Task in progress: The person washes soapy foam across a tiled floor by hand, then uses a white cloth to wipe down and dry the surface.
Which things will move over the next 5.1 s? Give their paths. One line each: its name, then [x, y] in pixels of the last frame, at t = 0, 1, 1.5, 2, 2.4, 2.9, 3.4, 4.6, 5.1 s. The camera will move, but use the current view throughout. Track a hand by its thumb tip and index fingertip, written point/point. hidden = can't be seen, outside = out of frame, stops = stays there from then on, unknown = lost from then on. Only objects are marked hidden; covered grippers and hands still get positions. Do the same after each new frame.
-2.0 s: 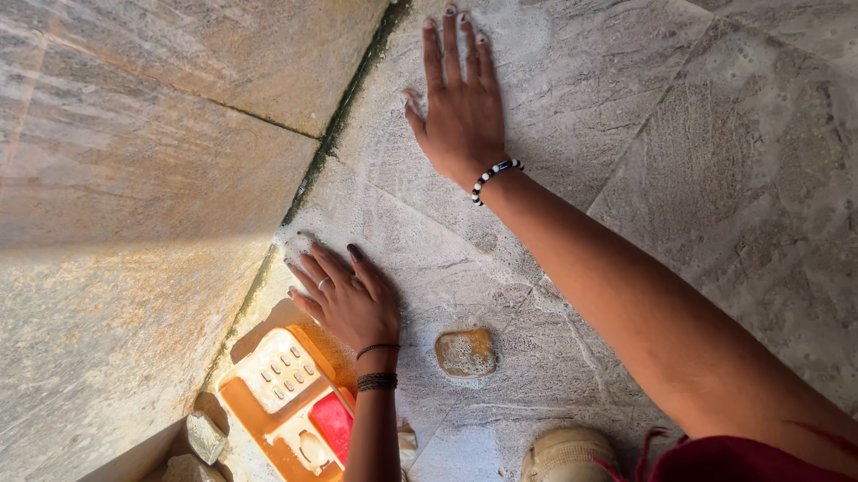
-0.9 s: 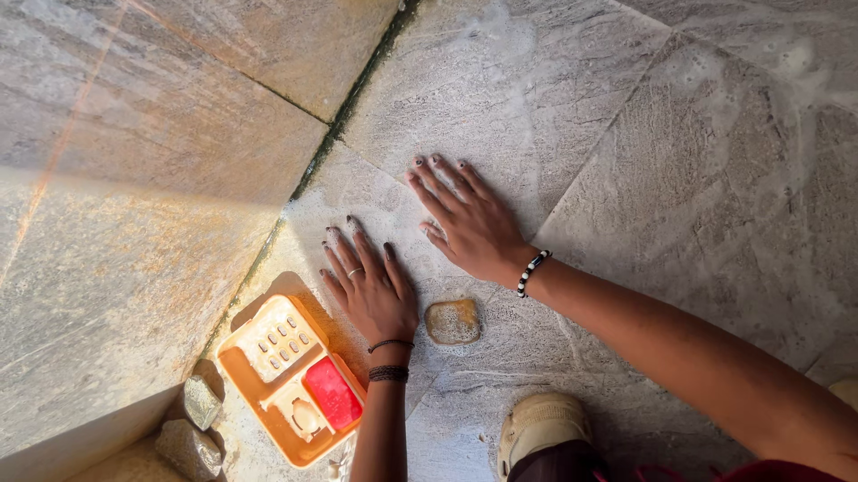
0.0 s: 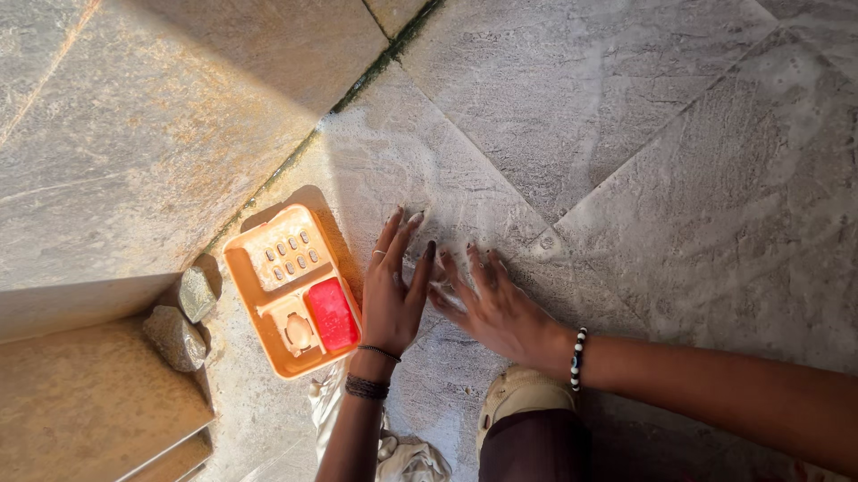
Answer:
brown soap bar: hidden [299, 313] [273, 335] stops
orange soap tray: [294, 291] [242, 367] [271, 361] stops
left hand: [430, 254]/[415, 219] [267, 345]/[238, 317] [320, 322]/[301, 292] [335, 238]/[304, 213] [389, 288]/[358, 254] [340, 266]/[317, 244] [442, 254]/[399, 225] [439, 296]/[415, 252] [554, 227]/[548, 175]
right hand: [465, 316]/[429, 286] [317, 315]/[303, 275] [376, 296]/[357, 272] [389, 187]/[392, 126] [429, 320]/[402, 273] [344, 251]/[320, 211] [468, 244]/[449, 192] [516, 404]/[467, 374] [582, 211]/[606, 147]

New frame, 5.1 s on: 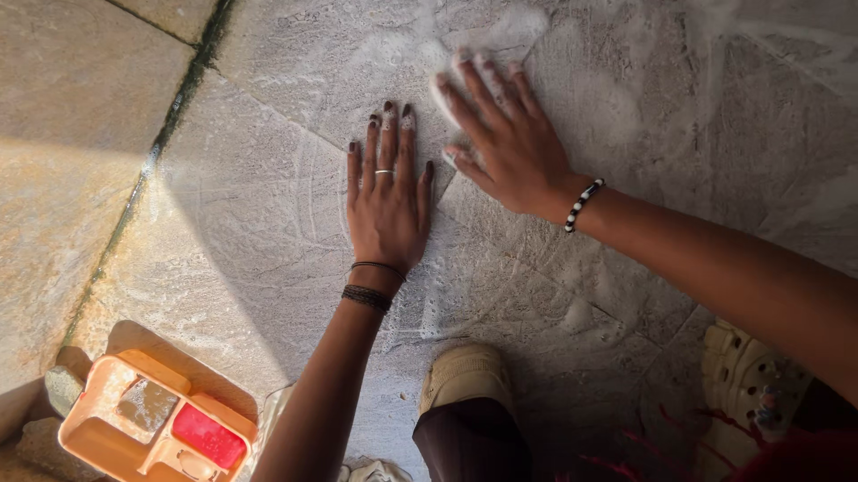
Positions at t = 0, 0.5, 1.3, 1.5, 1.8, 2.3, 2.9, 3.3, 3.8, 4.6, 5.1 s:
left hand: [428, 173]/[405, 123] [433, 315]/[438, 268] [378, 213]/[368, 165] [340, 187]/[362, 152] [351, 191]/[370, 158] [369, 186]/[376, 148] [342, 195]/[344, 149] [380, 195]/[346, 145] [501, 274]/[505, 222] [531, 264]/[542, 208] [524, 228]/[516, 166]
right hand: [449, 149]/[446, 77] [630, 382]/[574, 381] [427, 384]/[392, 410] [383, 266]/[349, 233] [429, 412]/[380, 425] [342, 377]/[310, 344] unknown

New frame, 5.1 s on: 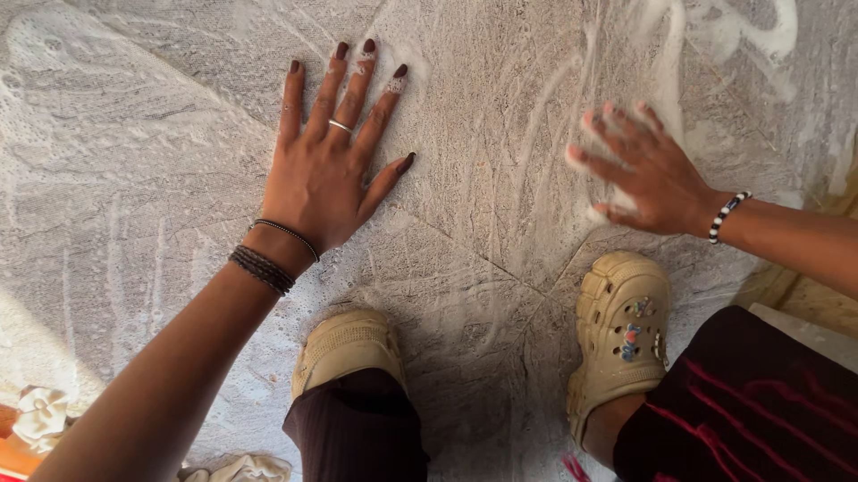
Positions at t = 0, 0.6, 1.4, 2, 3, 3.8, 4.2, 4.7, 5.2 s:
left hand: [409, 158]/[397, 84] [454, 199]/[458, 130] [467, 214]/[477, 150] [473, 219]/[485, 154] [472, 214]/[484, 150] [432, 120]/[429, 26] outside [321, 60]/outside [259, 55]/outside
right hand: [598, 204]/[580, 150] [623, 101]/[639, 30] [741, 130]/[790, 94] [699, 72]/[734, 18] [744, 219]/[775, 199] [758, 96]/[793, 76] outside outside [266, 24]/outside

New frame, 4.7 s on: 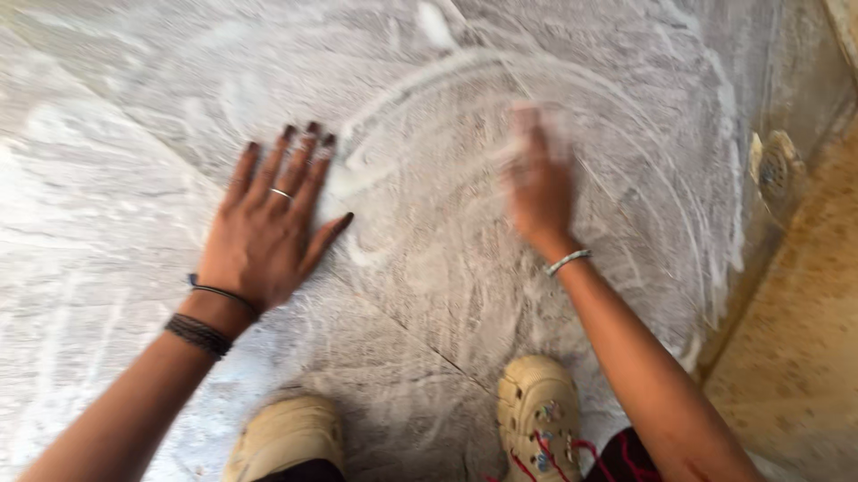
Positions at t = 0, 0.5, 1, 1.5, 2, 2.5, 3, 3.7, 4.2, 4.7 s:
left hand: [345, 220]/[324, 141] [304, 214]/[227, 139] [315, 212]/[253, 141] [334, 202]/[290, 125] [335, 197]/[239, 120] [349, 191]/[276, 116] [360, 194]/[282, 120] [203, 250]/[75, 206] [89, 196]/outside [247, 209]/[216, 143]
right hand: [513, 154]/[523, 108] [306, 186]/[312, 112] [483, 91]/[486, 52] [590, 70]/[630, 67] [91, 160]/outside [586, 23]/[623, 11] outside [203, 13]/outside [527, 94]/[569, 61] [317, 163]/[315, 96]

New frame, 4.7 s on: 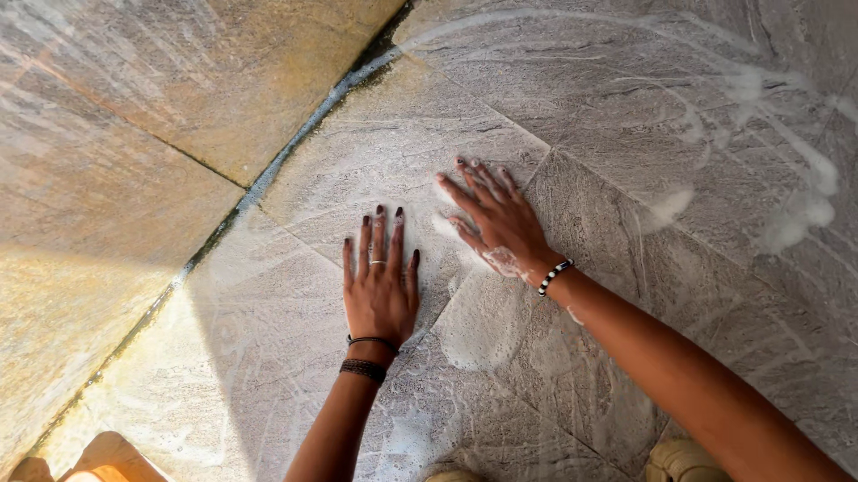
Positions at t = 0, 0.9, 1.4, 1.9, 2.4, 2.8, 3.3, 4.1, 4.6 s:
left hand: [409, 253]/[390, 210] [397, 256]/[371, 214] [441, 367]/[421, 319] [413, 315]/[397, 268] [379, 279]/[363, 237] [317, 292]/[279, 258] [382, 319]/[356, 274] [357, 330]/[340, 281] [287, 283]/[234, 263]
right hand: [454, 219]/[450, 171] [452, 219]/[456, 174] [470, 360]/[452, 306] [445, 328]/[423, 274] [391, 294]/[380, 243] [492, 249]/[507, 200] [438, 253]/[440, 207] [436, 283]/[421, 240] [461, 185]/[486, 142]

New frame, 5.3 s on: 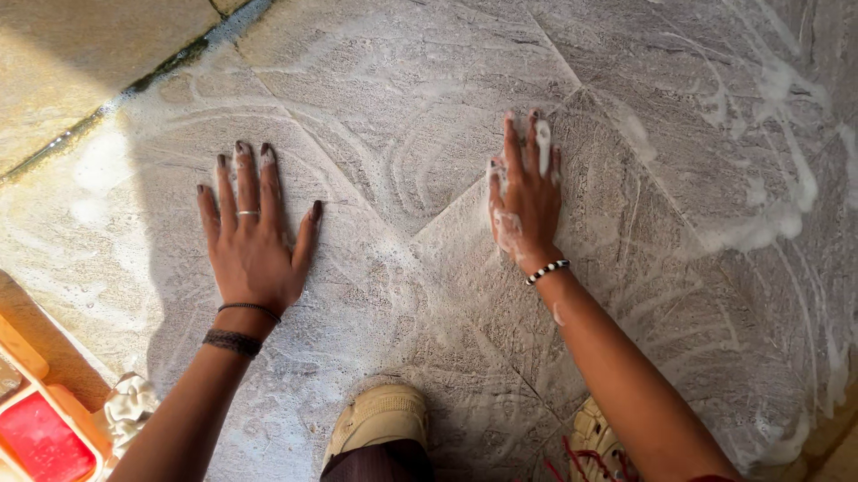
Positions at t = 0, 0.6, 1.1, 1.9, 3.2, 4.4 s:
left hand: [318, 212]/[271, 155] [287, 243]/[259, 183] [368, 257]/[350, 197] [301, 172]/[270, 115] [392, 194]/[370, 138] [381, 209]/[345, 152]
right hand: [493, 171]/[509, 117] [401, 360]/[364, 316] [463, 147]/[483, 90] [374, 261]/[368, 201] [745, 265]/[787, 258] [660, 240]/[711, 228]

